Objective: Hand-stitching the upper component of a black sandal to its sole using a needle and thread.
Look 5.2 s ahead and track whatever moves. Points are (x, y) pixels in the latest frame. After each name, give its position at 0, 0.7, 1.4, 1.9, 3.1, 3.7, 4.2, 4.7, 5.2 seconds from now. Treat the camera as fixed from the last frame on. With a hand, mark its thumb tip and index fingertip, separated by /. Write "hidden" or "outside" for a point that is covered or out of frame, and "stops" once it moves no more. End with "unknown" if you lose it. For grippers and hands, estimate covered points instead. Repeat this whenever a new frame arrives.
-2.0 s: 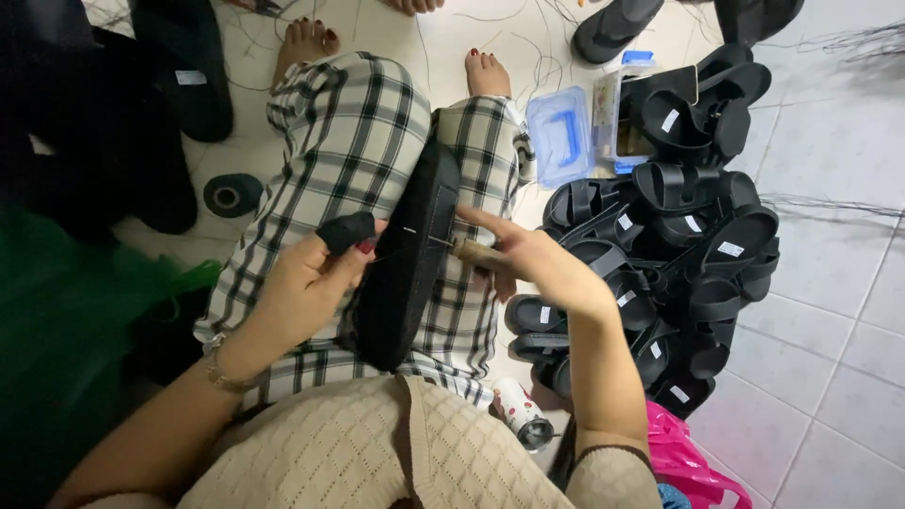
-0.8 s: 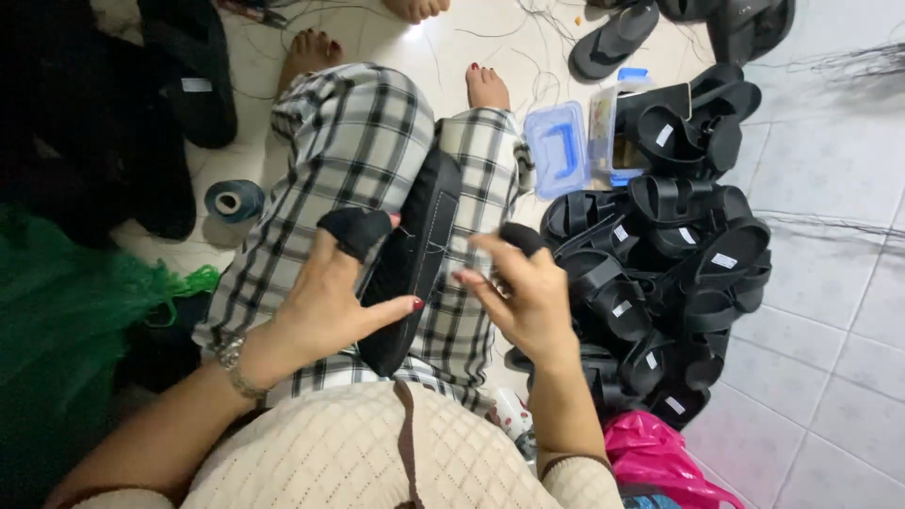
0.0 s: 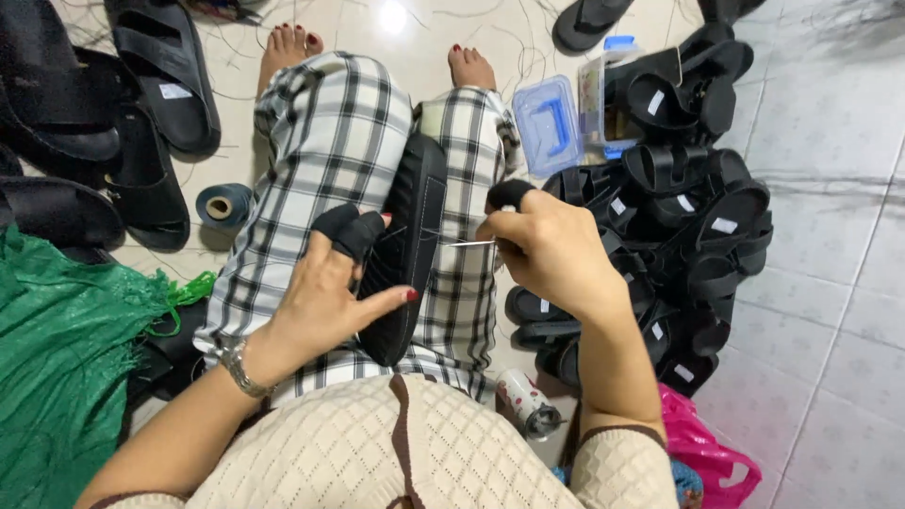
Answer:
black sandal: (404, 250) (402, 252) (402, 252) (402, 252) (389, 244) (392, 246) (399, 225) stops
wooden-handled stitching awl: (502, 243) (582, 238) (635, 248) (518, 230) (421, 222) (425, 214) (547, 242) (462, 226) (461, 225)
stitching thread: (447, 238) (425, 236) (423, 237) (434, 238) hidden hidden (410, 222) (389, 218) (389, 220)
left hand: (404, 297)/(378, 223) (178, 205)/(134, 150) (328, 246)/(325, 215) (384, 270)/(408, 271) (375, 315)/(349, 259) (369, 321)/(345, 253) (131, 187)/(66, 204) (383, 266)/(402, 131) (399, 270)/(412, 147)
right hand: (505, 239)/(493, 238) (551, 221)/(552, 208) (621, 225)/(632, 208) (503, 229)/(496, 240) (389, 210)/(434, 148) (399, 206)/(440, 135) (545, 254)/(515, 203) (460, 244)/(429, 212) (469, 248)/(429, 209)

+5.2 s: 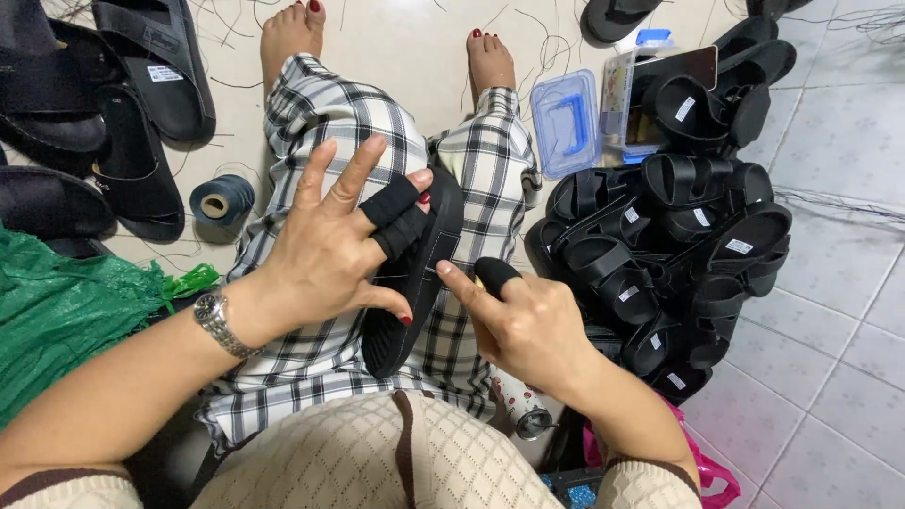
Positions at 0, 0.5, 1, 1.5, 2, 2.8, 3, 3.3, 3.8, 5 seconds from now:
black sandal: (413, 271) (418, 280) (417, 285) (417, 282) (418, 287) (415, 297) (413, 297) (411, 285) stops
wooden-handled stitching awl: (478, 281) (466, 287) (459, 287) (521, 321) (492, 322) (523, 307) (502, 293) (654, 317) (506, 334) (485, 286)
stitching thread: (403, 279) (402, 280) (413, 279) (452, 279) (449, 285) (469, 286) (474, 287) (482, 287) (433, 295) (438, 289)
left hand: (410, 325)/(432, 203) (384, 288)/(348, 277) (426, 333)/(401, 291) (401, 327)/(364, 242) (411, 306)/(405, 263) (404, 298)/(371, 305) (406, 306)/(369, 309) (258, 238)/(225, 247) (368, 370)/(375, 352) (397, 324)/(421, 197)
right hand: (484, 301)/(445, 268) (464, 289)/(457, 275) (460, 293)/(452, 282) (480, 324)/(490, 288) (487, 318)/(473, 296) (496, 299)/(496, 291) (510, 282)/(482, 262) (657, 277)/(651, 275) (462, 320)/(458, 321) (481, 295)/(454, 271)

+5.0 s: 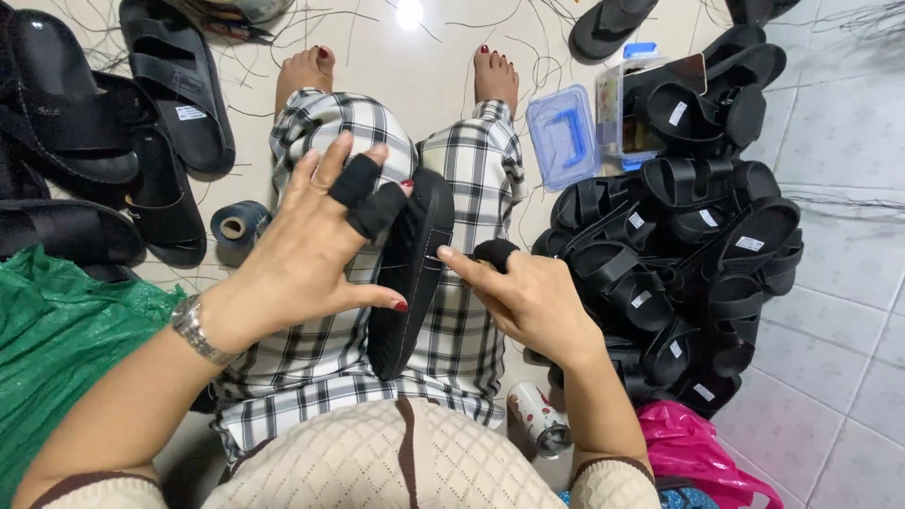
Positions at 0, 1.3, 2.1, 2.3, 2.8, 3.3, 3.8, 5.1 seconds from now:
wooden-handled stitching awl: (478, 269) (462, 267) (514, 307) (508, 296) (550, 317) (655, 310) (505, 305) (491, 276)
left hand: (395, 308)/(406, 177) (367, 286)/(382, 260) (418, 275)/(401, 216) (402, 293)/(378, 222) (417, 292)/(408, 236) (119, 214)/(128, 181) (374, 355)/(379, 340) (405, 313)/(423, 190)
right hand: (476, 280)/(446, 253) (461, 267)/(399, 230) (537, 333)/(490, 288) (468, 302)/(474, 269) (517, 327)/(523, 329) (661, 266)/(640, 255) (453, 295)/(453, 302) (485, 291)/(451, 263)

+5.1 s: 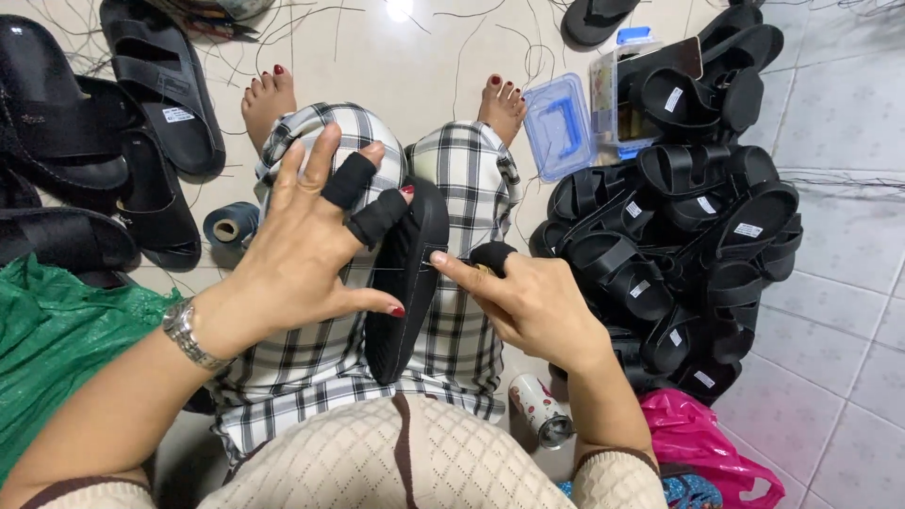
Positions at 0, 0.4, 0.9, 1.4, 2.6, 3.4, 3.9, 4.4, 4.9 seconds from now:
wooden-handled stitching awl: (481, 271) (467, 271) (448, 266) (452, 276) (475, 303) (538, 283) (531, 226) (484, 261) (478, 263)
stitching thread: (421, 271) (421, 271) (386, 287) hidden (438, 263) (447, 262) (438, 258) (409, 260) hidden
left hand: (395, 312)/(408, 187) (408, 312)/(416, 193) (368, 315)/(360, 303) (419, 306)/(395, 279) (376, 269)/(376, 253) (372, 339)/(404, 285) (355, 350)/(317, 371) (394, 310)/(398, 181) (415, 300)/(408, 203)
right hand: (476, 287)/(439, 260) (475, 287)/(432, 257) (456, 261)/(455, 270) (469, 295)/(439, 274) (483, 301)/(456, 263) (505, 289)/(487, 297) (492, 209)/(488, 221) (479, 274)/(450, 245) (482, 282)/(441, 247)

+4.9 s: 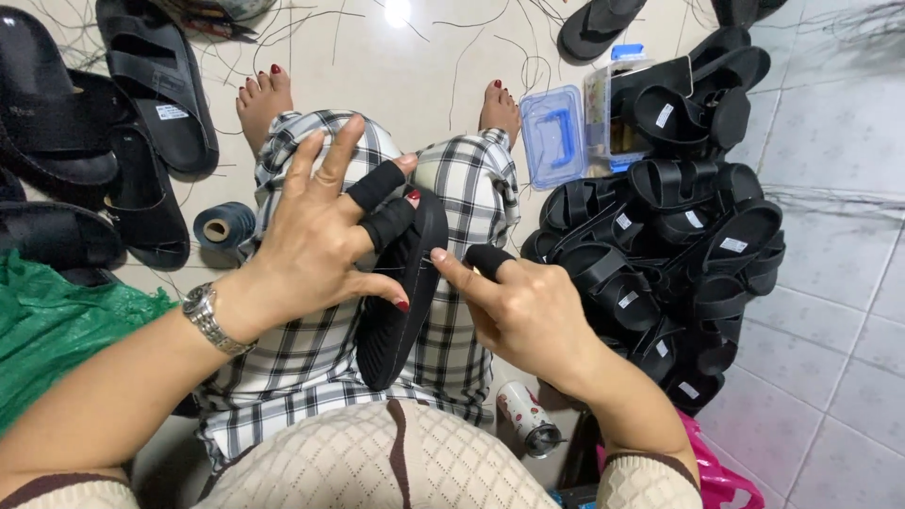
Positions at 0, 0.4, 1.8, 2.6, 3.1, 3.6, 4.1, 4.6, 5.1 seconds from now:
wooden-handled stitching awl: (475, 271) (457, 267) (514, 286) (491, 286) (517, 236) (501, 278) (488, 258) (487, 259) (467, 260)
stitching thread: hidden hidden (442, 262) (438, 264) (438, 263) (424, 257) (406, 262) (406, 262) (399, 274)
left hand: (411, 307)/(406, 210) (413, 310)/(413, 195) (400, 299)/(384, 240) (374, 299)/(374, 233) (401, 317)/(344, 324) (188, 186)/(155, 137) (403, 305)/(417, 194) (414, 308)/(409, 203) (409, 305)/(392, 215)
right hand: (478, 290)/(439, 255) (445, 279)/(436, 244) (507, 276)/(500, 276) (456, 283)/(457, 271) (494, 214)/(484, 225) (490, 282)/(471, 244) (491, 262)/(451, 244) (502, 279)/(449, 242) (455, 260)/(434, 242)

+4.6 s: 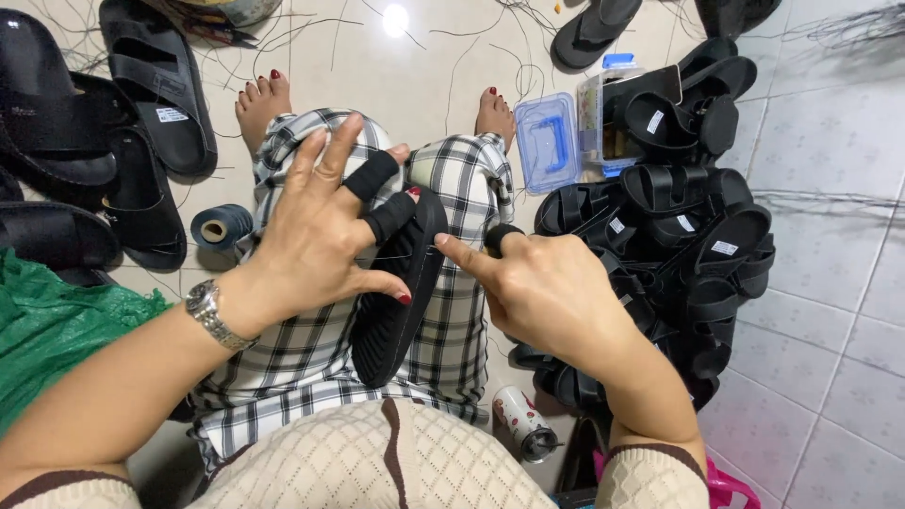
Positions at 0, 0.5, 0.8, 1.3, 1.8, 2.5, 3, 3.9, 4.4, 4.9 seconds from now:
wooden-handled stitching awl: (481, 254) (461, 255) (449, 247) (486, 269) (499, 258) (661, 243) (528, 241) (552, 195) (474, 262) (458, 260)
stitching thread: (396, 257) (391, 267) (388, 273) (415, 261) (438, 251) (434, 248) (445, 253) (429, 244) (391, 252) (396, 250)
left hand: (409, 303)/(405, 200) (404, 300)/(387, 212) (353, 302)/(371, 292) (418, 281)/(376, 288) (411, 298)/(383, 214) (142, 181)/(73, 130) (401, 318)/(404, 327) (255, 368)/(299, 320) (395, 303)/(416, 185) (408, 300)/(377, 219)
right hand: (495, 274)/(444, 238) (449, 256)/(428, 237) (453, 254)/(452, 244) (498, 281)/(446, 254) (462, 263)/(466, 270) (660, 220)/(670, 192) (503, 233)/(490, 244) (530, 190)/(535, 154) (475, 277)/(442, 247) (449, 274)/(428, 239)

